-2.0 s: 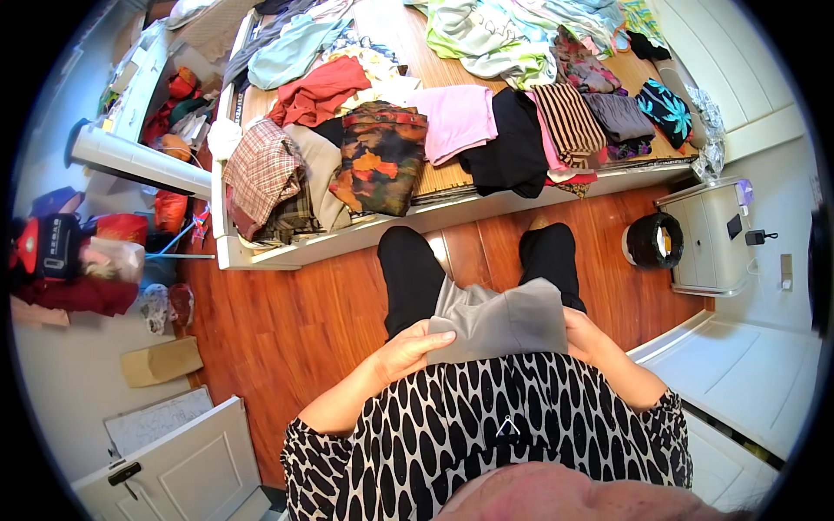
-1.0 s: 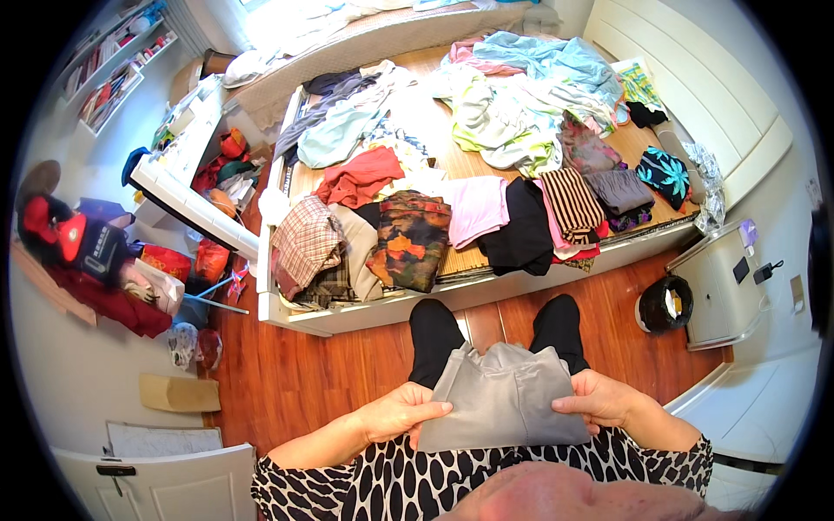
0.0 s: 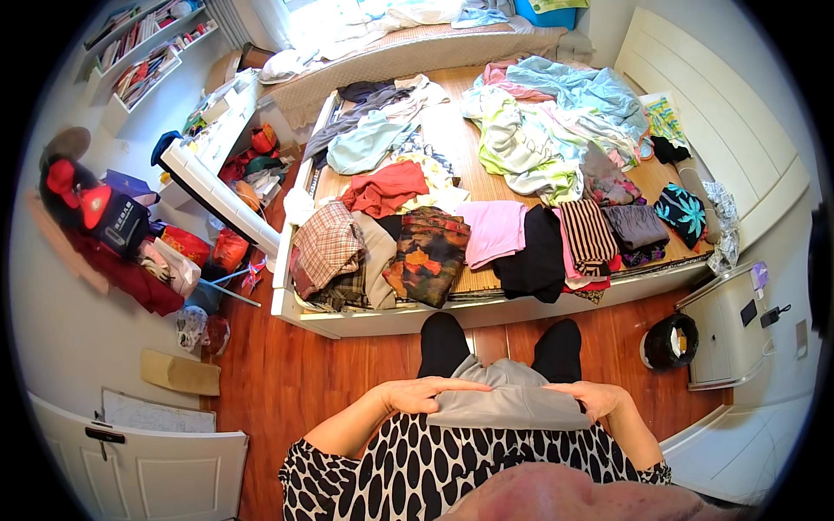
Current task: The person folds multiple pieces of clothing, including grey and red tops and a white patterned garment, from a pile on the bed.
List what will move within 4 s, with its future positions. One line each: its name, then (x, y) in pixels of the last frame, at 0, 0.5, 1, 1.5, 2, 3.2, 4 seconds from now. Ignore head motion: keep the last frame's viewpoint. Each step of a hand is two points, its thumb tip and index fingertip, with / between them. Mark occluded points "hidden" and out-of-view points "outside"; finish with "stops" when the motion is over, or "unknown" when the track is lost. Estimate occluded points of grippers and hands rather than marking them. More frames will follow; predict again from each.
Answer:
grey shorts: (506, 401) (514, 376) (507, 373) (513, 375) (509, 405) (506, 361) (516, 326)
left hand: (445, 413)/(487, 388) (462, 373)/(479, 372) (471, 377)/(478, 370) (464, 360)/(483, 352) (464, 421)/(476, 390) (465, 372)/(471, 366) (450, 313)/(470, 304)
right hand: (572, 430)/(537, 392) (556, 380)/(543, 373) (540, 375)/(531, 368) (570, 385)/(553, 360) (556, 428)/(552, 370) (556, 381)/(542, 368) (589, 327)/(575, 307)

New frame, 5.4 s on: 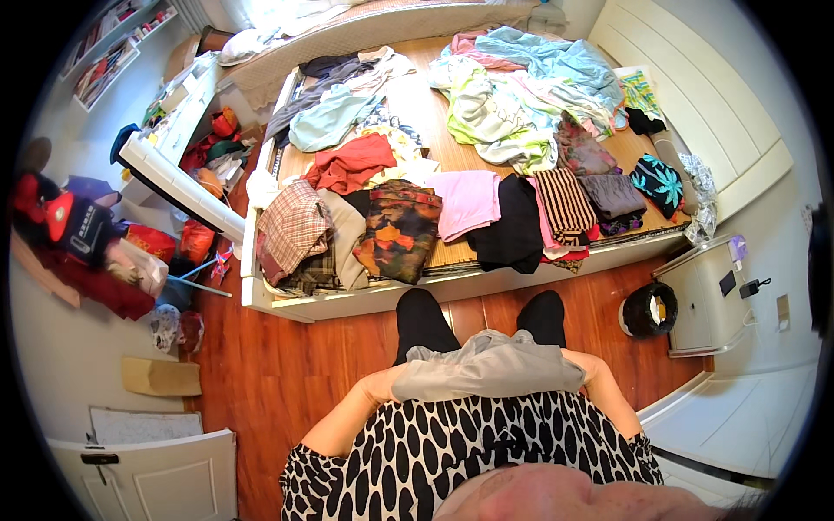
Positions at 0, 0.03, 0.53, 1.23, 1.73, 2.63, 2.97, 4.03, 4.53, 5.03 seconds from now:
grey shorts: (487, 370) (488, 370) (490, 342) (490, 256) (497, 368) (511, 323) (486, 314) (512, 307) (531, 202) (520, 207)
left hand: (416, 404)/(444, 370) (413, 410)/(443, 371) (427, 345)/(436, 348) (415, 223)/(434, 230) (455, 366)/(468, 375) (432, 329)/(442, 330) (466, 331)/(473, 317) (489, 279)/(507, 282) (484, 244)/(484, 245) (449, 243)/(449, 241)
right hand: (543, 376)/(526, 362) (543, 382)/(525, 363) (543, 341)/(528, 338) (560, 226)/(545, 231) (563, 349)/(566, 324) (528, 309)/(514, 304) (524, 302)/(505, 299) (537, 287)/(532, 274) (561, 213)/(574, 202) (507, 236)/(516, 218)

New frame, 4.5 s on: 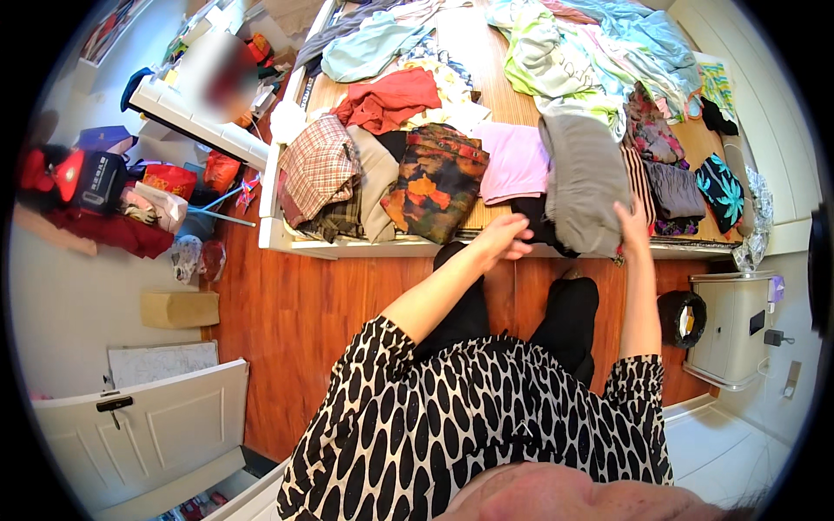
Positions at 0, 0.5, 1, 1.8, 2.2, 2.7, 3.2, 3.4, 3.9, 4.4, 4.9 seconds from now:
rust-red garment: (388, 99) (388, 99) (388, 99) (390, 100) (383, 81) (424, 6) (534, 258) (548, 216) (461, 286) (499, 281) (563, 284)
left hand: (525, 221)/(524, 219) (486, 208)/(486, 205) (411, 128)/(391, 107) (386, 114)/(385, 114) (346, 45)/(350, 39) (391, 21)/outside (444, 315)/(471, 307) (471, 300)/(479, 239) (464, 330)/(466, 288) (471, 310)/(475, 275) (466, 299)/(468, 270)
right hand: (615, 201)/(631, 190) (551, 209)/(563, 191) (552, 210)/(569, 203) (554, 212)/(571, 206) (551, 209)/(568, 201) (578, 212)/(575, 205) (594, 202)/(587, 182) (546, 260)/(547, 216) (537, 323)/(525, 278) (590, 268)/(579, 251) (701, 255)/(700, 215)

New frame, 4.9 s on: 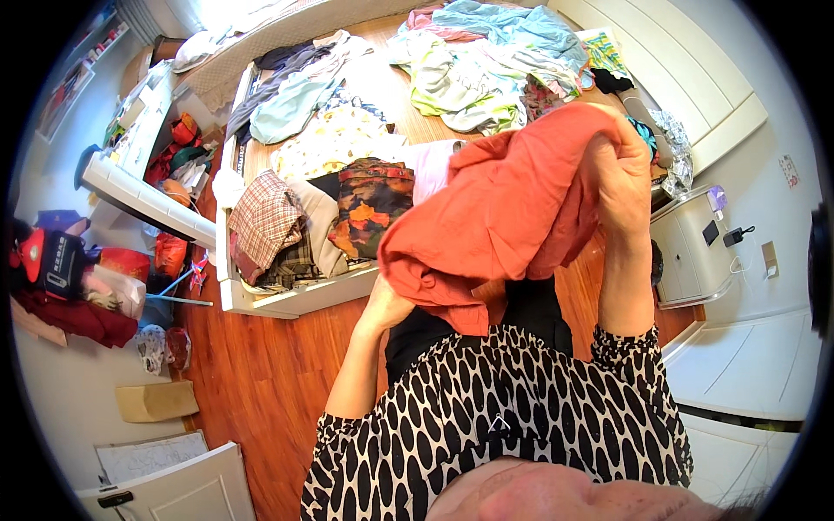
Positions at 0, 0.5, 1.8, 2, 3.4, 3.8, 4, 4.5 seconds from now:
rust-red garment: (502, 208) (506, 279) (476, 263) (467, 267) (523, 252) (539, 268) stops
left hand: (429, 280)/(423, 255) (484, 275)/(466, 183) (466, 260)/(486, 238) (461, 264)/(479, 243) (440, 280)/(444, 261) (456, 308)/(464, 292) (470, 310)/(480, 293) (451, 260)/(454, 247)
right hand: (590, 129)/(576, 104) (552, 262)/(520, 252) (498, 267)/(473, 236) (482, 261)/(460, 241) (586, 209)/(588, 183) (605, 219)/(604, 188) (603, 222)/(599, 191) (623, 227)/(622, 194)

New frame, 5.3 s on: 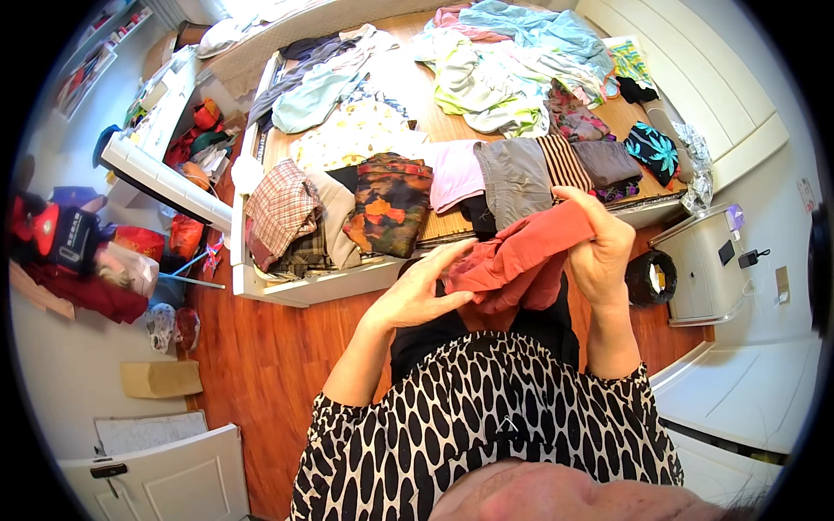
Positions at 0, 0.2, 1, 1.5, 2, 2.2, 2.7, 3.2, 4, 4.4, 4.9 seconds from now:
rust-red garment: (521, 258) (522, 258) (501, 249) (474, 237) (493, 209) (467, 197) (450, 197) (441, 182) (457, 155) (454, 161) (447, 165)
left hand: (467, 287)/(474, 240) (504, 280)/(509, 246) (470, 235)/(484, 228) (449, 189)/(468, 189) (475, 115)/(492, 118) (475, 106)/(492, 106) (430, 84)/(451, 89) (412, 55)/(428, 60) (445, 36)/(457, 38) (439, 44)/(452, 43) (424, 45)/(439, 45)
right hand: (573, 221)/(562, 187) (555, 226)/(540, 191) (569, 214)/(555, 187) (551, 200)/(549, 188) (525, 227)/(521, 197) (510, 206)/(507, 170) (502, 201)/(486, 199) (516, 225)/(514, 227) (497, 243)/(491, 231) (476, 258)/(479, 246) (474, 265)/(478, 257)

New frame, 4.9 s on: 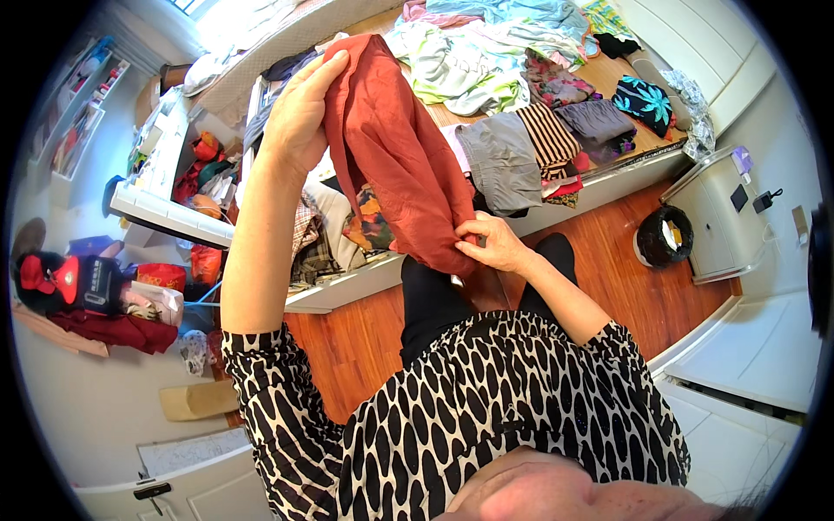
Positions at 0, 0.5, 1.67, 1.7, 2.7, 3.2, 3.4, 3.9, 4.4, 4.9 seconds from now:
rust-red garment: (401, 156) (401, 156) (411, 160) (411, 160) (421, 161) (427, 164) (430, 164) (441, 169) (439, 157) (423, 165)
left hand: (340, 56)/(359, 49) (336, 54)/(354, 48) (336, 56)/(352, 49) (335, 56)/(352, 49) (326, 57)/(343, 49) (320, 65)/(334, 56) unknown
right hand: (459, 247)/(462, 239) (470, 240)/(475, 232) (494, 231)/(491, 222) (493, 233)/(490, 224) (525, 208)/(523, 201) (541, 192)/(539, 187) (544, 189)/(541, 184) (569, 157)/(568, 153) (575, 137)/(581, 138) (559, 155)/(566, 153)

